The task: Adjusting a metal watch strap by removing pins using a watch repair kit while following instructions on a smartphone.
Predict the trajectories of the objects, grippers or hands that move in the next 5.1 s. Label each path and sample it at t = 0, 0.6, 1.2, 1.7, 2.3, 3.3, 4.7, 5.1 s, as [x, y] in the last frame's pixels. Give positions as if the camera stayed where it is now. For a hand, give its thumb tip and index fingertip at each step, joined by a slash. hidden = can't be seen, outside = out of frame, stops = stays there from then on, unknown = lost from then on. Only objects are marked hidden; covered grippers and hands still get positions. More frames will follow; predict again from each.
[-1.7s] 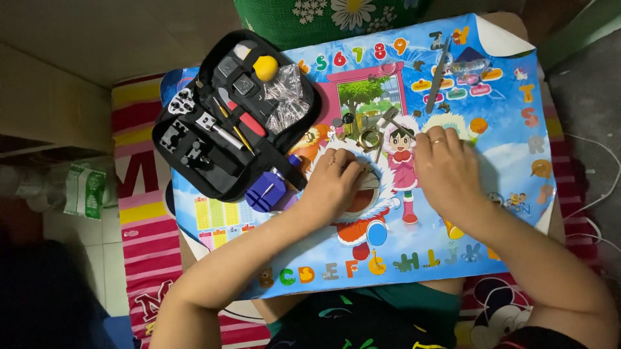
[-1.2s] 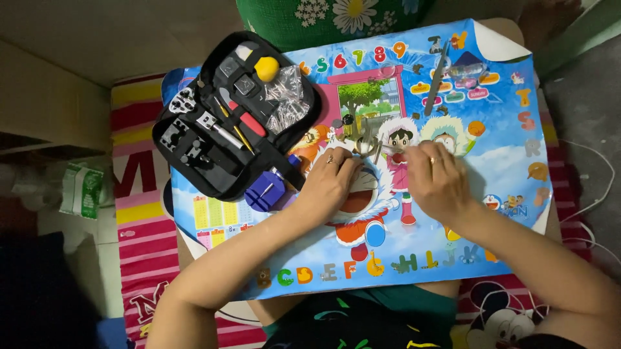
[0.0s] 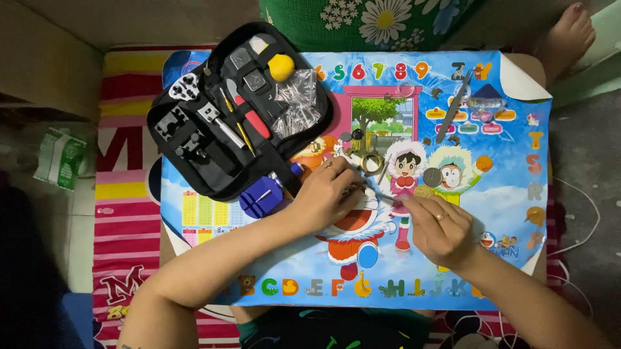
small metal watch hammer: [394, 199] [395, 197] [420, 162] [419, 161] hidden [433, 167] stops
gold metal watch strap: [351, 189] [351, 190] [371, 213] [369, 212] hidden hidden [373, 210] [365, 206]
left hand: [358, 190]/[356, 184] [357, 191]/[357, 184] [371, 215]/[366, 211] [369, 206]/[364, 206] [366, 214]/[362, 209] [366, 222]/[365, 212] [370, 218]/[366, 212] [365, 209]/[364, 203]
right hand: [413, 204]/[401, 198] [409, 198]/[400, 194] [433, 173]/[423, 171] [424, 172]/[419, 169] [360, 147]/[348, 141] [319, 166]/[312, 157] [392, 211]/[384, 209] [385, 218]/[376, 216]

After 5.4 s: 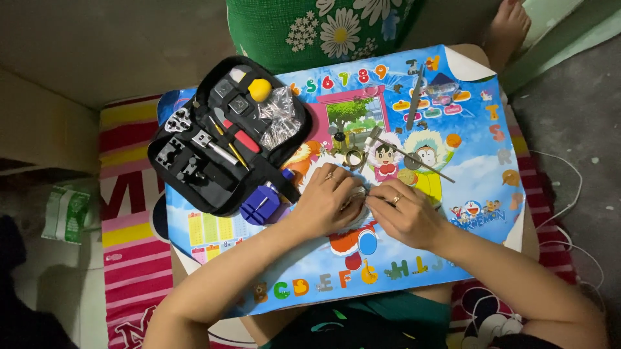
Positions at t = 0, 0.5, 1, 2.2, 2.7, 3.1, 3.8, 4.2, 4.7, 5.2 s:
small metal watch hammer: [414, 159] [407, 155] [406, 153] stops
right hand: [371, 201]/[368, 202] [431, 161]/[422, 152] [424, 159]/[416, 161] [420, 161]/[417, 169] [426, 169]/[421, 168] [387, 183]/[384, 183] [374, 197]/[367, 192] [372, 201]/[364, 201] [374, 192]/[364, 190] [367, 194]/[362, 190]

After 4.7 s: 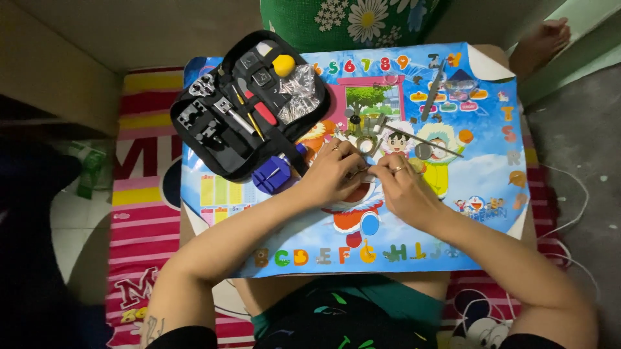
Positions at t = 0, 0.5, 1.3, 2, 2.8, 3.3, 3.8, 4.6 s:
right hand: [383, 174]/[373, 171] [376, 173]/[371, 169] [415, 158]/[411, 154] [392, 169]/[391, 164] [372, 173]/[367, 170] [373, 168]/[370, 166] [372, 166]/[369, 167] [369, 170]/[366, 171]

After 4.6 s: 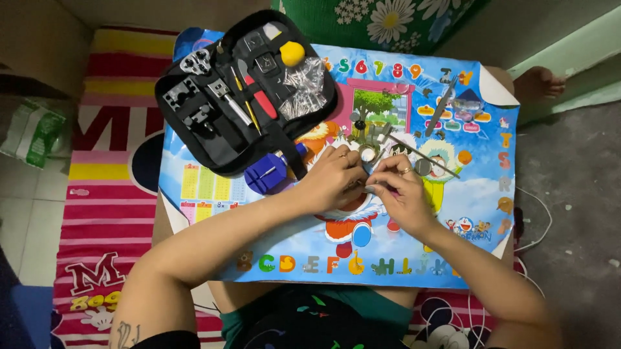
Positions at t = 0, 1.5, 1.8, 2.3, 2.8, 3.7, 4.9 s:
gold metal watch strap: [358, 184] [354, 184] [364, 193] [384, 214] [386, 195] [372, 194] [363, 196]
left hand: [363, 188]/[358, 181] [359, 191]/[363, 182] [382, 205]/[382, 204] [393, 223]/[397, 223] [383, 199]/[379, 195] [369, 196]/[369, 188] [366, 201]/[362, 190]
right hand: [371, 183]/[367, 184] [387, 191]/[388, 189] [388, 199]/[385, 198] [406, 217]/[398, 223] [400, 201]/[399, 204] [413, 173]/[415, 175] [380, 68]/[386, 60]

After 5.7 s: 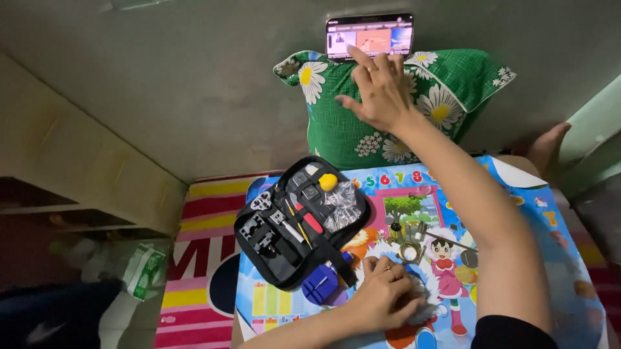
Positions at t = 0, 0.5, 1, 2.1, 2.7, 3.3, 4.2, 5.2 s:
gold metal watch strap: [412, 296] [411, 297] [401, 269] [401, 273] [403, 284] [408, 288] [406, 286] [405, 280]
left hand: [421, 302]/[405, 297] [420, 303]/[401, 298] [402, 270]/[396, 275] [408, 274]/[406, 275] [413, 288]/[410, 283] [418, 291]/[413, 285] [415, 290]/[406, 285] [413, 286]/[407, 282]
right hand: [337, 97]/[361, 83] [339, 97]/[356, 82] [308, 140]/[331, 124] [375, 71]/[397, 77] [345, 84]/[369, 84] [364, 78]/[385, 76] [331, 92]/[351, 82] [328, 93]/[351, 83]

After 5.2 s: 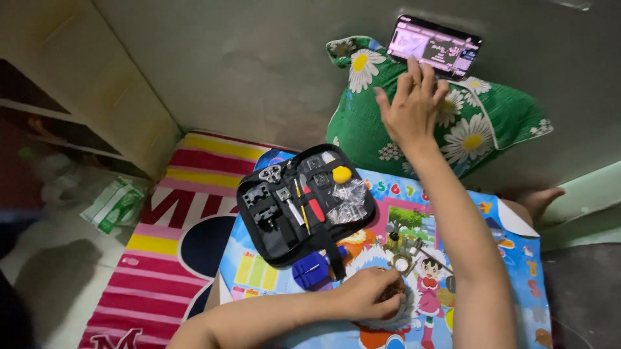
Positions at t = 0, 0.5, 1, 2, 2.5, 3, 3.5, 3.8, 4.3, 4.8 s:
right hand: [377, 88]/[402, 86] [381, 95]/[404, 90] [421, 79]/[439, 74] [403, 89]/[424, 81] [381, 90]/[402, 80] [414, 77]/[436, 69] [409, 86]/[444, 58] [418, 82]/[423, 93] [431, 81]/[440, 67] [455, 143]/[461, 150]

